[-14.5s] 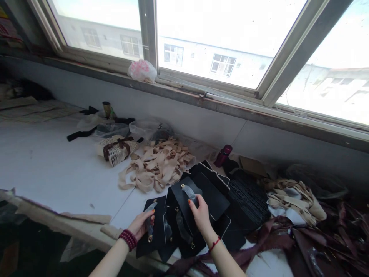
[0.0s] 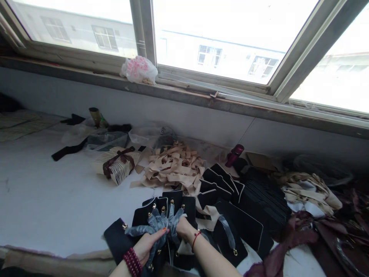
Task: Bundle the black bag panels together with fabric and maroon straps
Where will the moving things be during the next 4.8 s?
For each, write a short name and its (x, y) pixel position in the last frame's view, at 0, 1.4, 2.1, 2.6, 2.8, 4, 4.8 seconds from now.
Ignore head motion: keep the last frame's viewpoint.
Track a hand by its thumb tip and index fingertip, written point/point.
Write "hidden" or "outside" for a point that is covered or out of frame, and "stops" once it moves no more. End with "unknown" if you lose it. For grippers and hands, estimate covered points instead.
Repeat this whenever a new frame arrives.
bunch of black bag panels with handles: (153, 231) (147, 233) (146, 229) (153, 230) (156, 230) (150, 235) (158, 220)
beige fabric strap: (209, 219) (203, 217) (195, 220) (195, 221) (196, 222) hidden (205, 220)
black bag panel with wrapped handle: (228, 236) (228, 236) (228, 236) (228, 236) (226, 249) (192, 225) hidden
black bag panel with wrapped handle: hidden (210, 256) (210, 256) (210, 256) (209, 268) (177, 231) hidden
left hand: (167, 228)/(169, 227) (143, 211)/(155, 215) (132, 229)/(133, 222) unknown
right hand: (164, 223)/(165, 225) (141, 233)/(139, 216) (142, 229)/(141, 218) (229, 233)/(234, 225) (207, 262)/(212, 250) (188, 230)/(186, 233) unknown

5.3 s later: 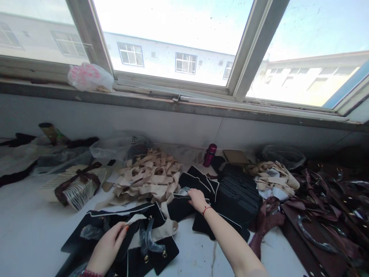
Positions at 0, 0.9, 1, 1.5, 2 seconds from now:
bunch of black bag panels with handles: (118, 242) (108, 250) (109, 251) (112, 255) (97, 259)
beige fabric strap: (160, 230) (133, 242) (133, 243) (132, 216) hidden
black bag panel with wrapped handle: (181, 206) (185, 249) (181, 254) (187, 233) (137, 214)
black bag panel with wrapped handle: hidden (191, 227) (191, 227) (210, 237) (157, 209)
left hand: (128, 227)/(129, 228) (122, 225)/(122, 223) (122, 225)/(122, 222) (124, 223)/(126, 218) (134, 224)/(139, 224)
right hand: (190, 201)/(189, 196) (200, 255)/(193, 244) (198, 251)/(191, 244) (194, 217)/(194, 205) (137, 227)/(145, 200)

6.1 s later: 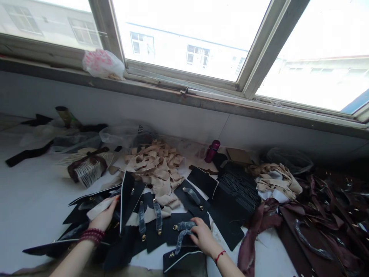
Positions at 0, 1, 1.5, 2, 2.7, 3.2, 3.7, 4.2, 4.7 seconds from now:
bunch of black bag panels with handles: hidden (107, 223) (108, 223) (107, 221) (101, 226) (95, 226) (96, 228) (97, 235) (108, 238)
black bag panel with wrapped handle: (184, 248) (158, 182) (156, 200) (155, 193) (140, 185) (136, 186) (132, 184) (98, 183) (89, 190)
right hand: (193, 238)/(191, 238) (143, 198)/(140, 183) (152, 202)/(151, 186) (141, 210)/(143, 187) (133, 194)/(126, 180) (126, 200)/(115, 185) (123, 195)/(107, 186) (93, 200)/(72, 200) (98, 191)/(102, 188)

